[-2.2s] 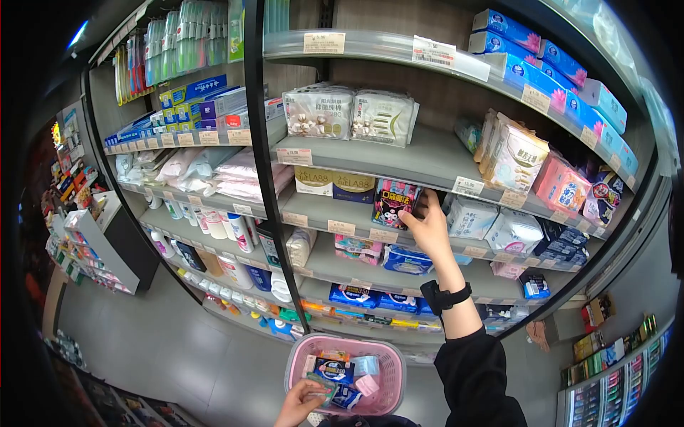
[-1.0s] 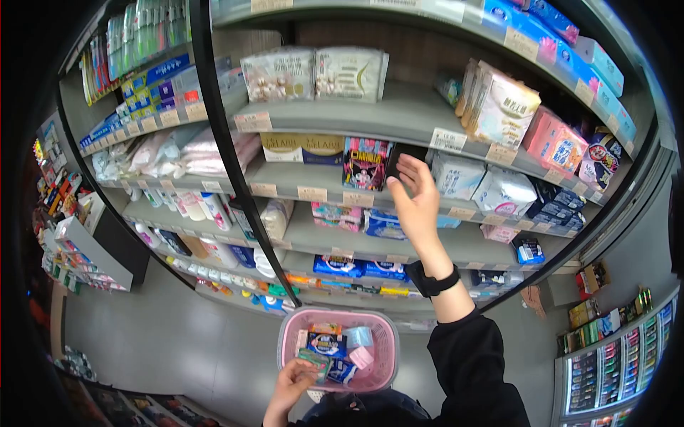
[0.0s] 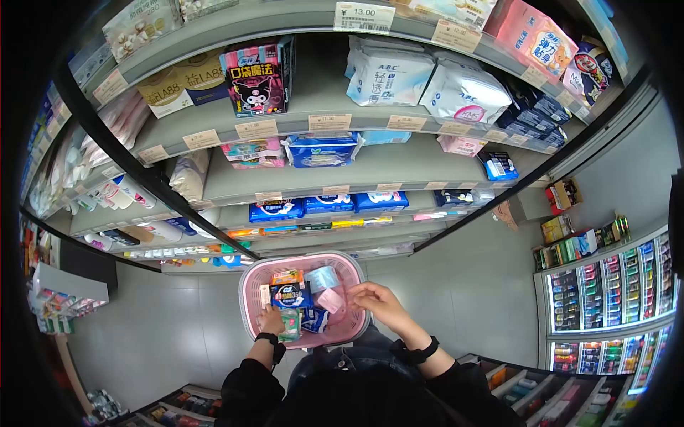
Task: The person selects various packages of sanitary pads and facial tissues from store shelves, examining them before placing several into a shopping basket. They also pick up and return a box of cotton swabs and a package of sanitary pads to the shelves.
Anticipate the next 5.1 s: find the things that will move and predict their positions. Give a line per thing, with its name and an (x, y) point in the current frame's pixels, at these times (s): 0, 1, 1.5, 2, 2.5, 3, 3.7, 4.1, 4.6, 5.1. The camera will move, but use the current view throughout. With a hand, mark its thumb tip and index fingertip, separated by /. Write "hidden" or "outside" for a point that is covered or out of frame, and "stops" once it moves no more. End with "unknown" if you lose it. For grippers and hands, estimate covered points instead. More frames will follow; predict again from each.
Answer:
green sanitary pad package: (286, 323) (282, 304) (314, 316) (285, 334) (236, 187) (234, 169) (244, 165) (249, 159) (249, 165) (249, 165)
left hand: (280, 327)/(273, 308) (269, 310)/(264, 298) (295, 329)/(285, 296) (271, 345)/(243, 303) (233, 362)/(229, 345) (234, 349)/(224, 330) (264, 192)/(243, 149) (264, 174)/(246, 141) (256, 187)/(250, 140) (261, 184)/(260, 142)
right hand: (356, 299)/(349, 293) (343, 301)/(339, 279) (324, 316)/(322, 279) (295, 336)/(291, 300) (243, 214)/(262, 170) (243, 184)/(256, 155) (325, 171)/(318, 140) (328, 167)/(321, 136) (332, 167)/(322, 138) (320, 148)/(323, 128)

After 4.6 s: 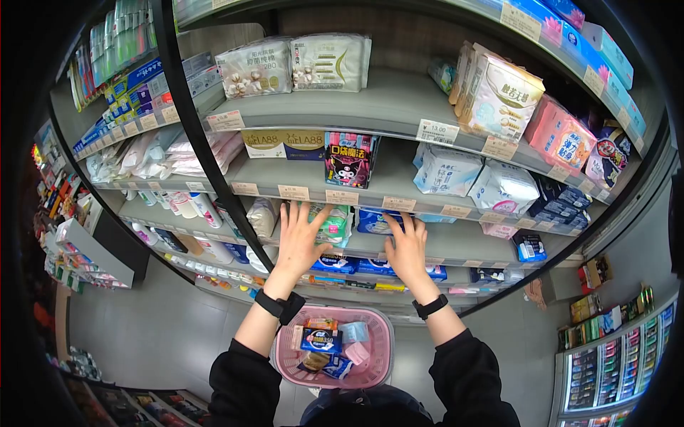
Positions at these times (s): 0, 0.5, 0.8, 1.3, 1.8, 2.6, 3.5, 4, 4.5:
black and blue 350 pad package: (321, 341) (321, 341) (321, 341) (321, 341) (321, 341) (332, 339) (350, 337) (316, 360) (312, 368)
left hand: (326, 244)/(331, 205) (330, 242)/(337, 207) (330, 243)/(337, 208) (305, 282)/(302, 269) (324, 351)/(311, 328) (328, 338)/(321, 330) (340, 377)/(337, 345) (302, 390)/(269, 330) (300, 400)/(263, 340)
right hand: (390, 240)/(388, 216) (383, 222)/(389, 206) (379, 219)/(386, 206) (400, 243)/(404, 224) (411, 343)/(408, 334) (409, 346)/(407, 337) (350, 370)/(360, 333) (346, 375)/(342, 345) (342, 382)/(335, 351)

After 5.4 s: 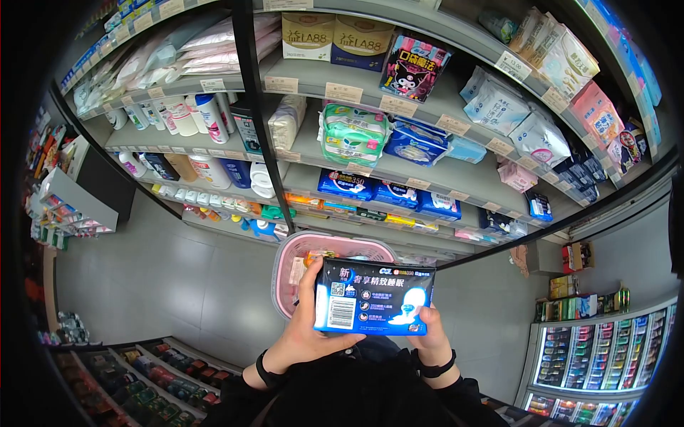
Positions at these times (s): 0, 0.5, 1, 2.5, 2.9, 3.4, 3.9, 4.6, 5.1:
black and blue 350 pad package: (374, 297) (379, 294) (378, 293) (332, 265) (330, 223) (339, 184) (354, 186) stops
right hand: (420, 311)/(393, 279) (427, 307)/(399, 279) (424, 306)/(397, 279) (386, 312)/(382, 285) (430, 292)/(430, 275) (458, 294)/(457, 281) (459, 287)/(458, 275) (470, 287)/(468, 276) (464, 289)/(463, 277)

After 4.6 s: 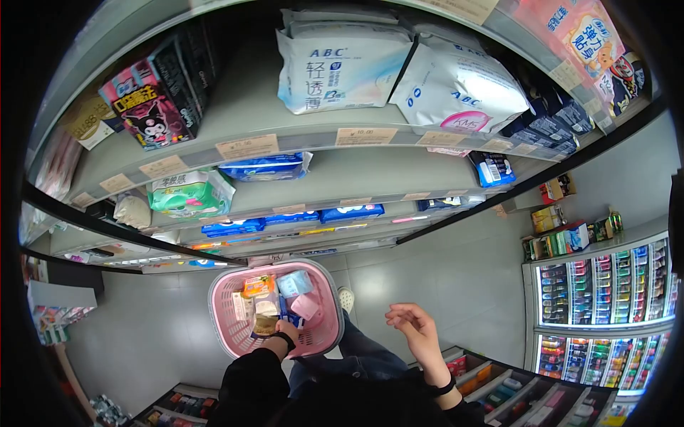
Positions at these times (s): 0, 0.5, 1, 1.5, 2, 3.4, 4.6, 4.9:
blue leaf-logo pad package: (292, 319) (287, 321) (271, 319) (301, 331) (409, 330) (423, 286) (278, 181) (276, 183)
left hand: (296, 333)/(293, 333) (291, 330)/(292, 330) (271, 326)/(264, 321) (297, 343)/(289, 344) (399, 357)/(387, 356) (360, 295)/(332, 262) (291, 208)/(236, 184) (319, 186)/(263, 164)
right hand: (397, 321)/(392, 308) (391, 323)/(385, 309) (411, 353)/(407, 343) (450, 310)/(442, 301) (469, 331)/(461, 300) (444, 294)/(442, 257) (302, 189)/(311, 150) (327, 187)/(325, 162)

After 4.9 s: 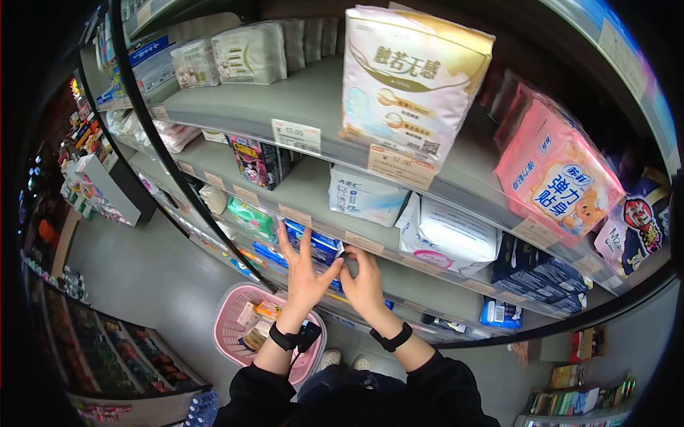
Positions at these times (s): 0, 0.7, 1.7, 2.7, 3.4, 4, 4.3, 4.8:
blue leaf-logo pad package: hidden hidden hidden (275, 338) (264, 340) (331, 317) (383, 322) (401, 333)
left hand: (337, 261)/(307, 227) (338, 250)/(325, 224) (276, 289)/(263, 276) (278, 350)/(274, 344) (260, 339)/(261, 340) (293, 329)/(299, 305) (345, 335)/(343, 312) (367, 357)/(352, 286)
right hand: (344, 265)/(352, 248) (356, 273)/(355, 264) (355, 273)/(353, 265) (360, 275)/(352, 266) (354, 271)/(350, 263) (371, 327)/(369, 299) (412, 337)/(416, 304) (435, 337)/(434, 303)

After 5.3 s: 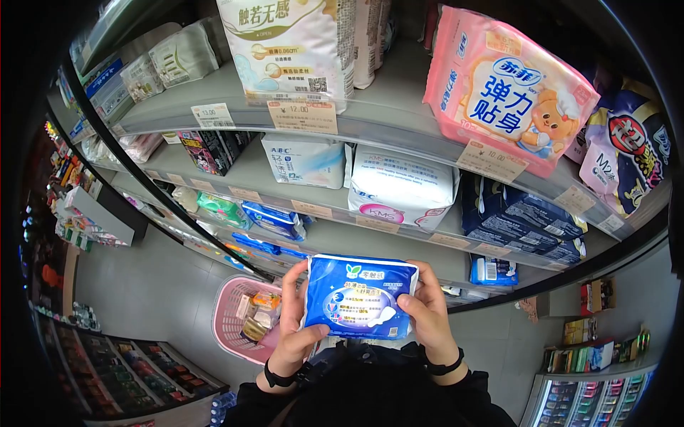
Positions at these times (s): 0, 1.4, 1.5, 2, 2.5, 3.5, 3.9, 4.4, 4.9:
blue leaf-logo pad package: (359, 298) (272, 230) (272, 230) (270, 227) (271, 227) (269, 221) (271, 220) stops
left hand: (327, 331)/(304, 259) (288, 245)/(257, 230) (295, 247)/(257, 231) (292, 240)/(257, 226) (287, 245)/(262, 232) (293, 238)/(245, 219) (300, 228)/(276, 205) (300, 222)/(276, 203) (248, 276)/(239, 267)
right hand: (399, 299)/(399, 265) (386, 262)/(386, 252) (386, 262)/(386, 252) (387, 262)/(386, 253) (387, 260)/(387, 252) (386, 260)/(385, 253) stops

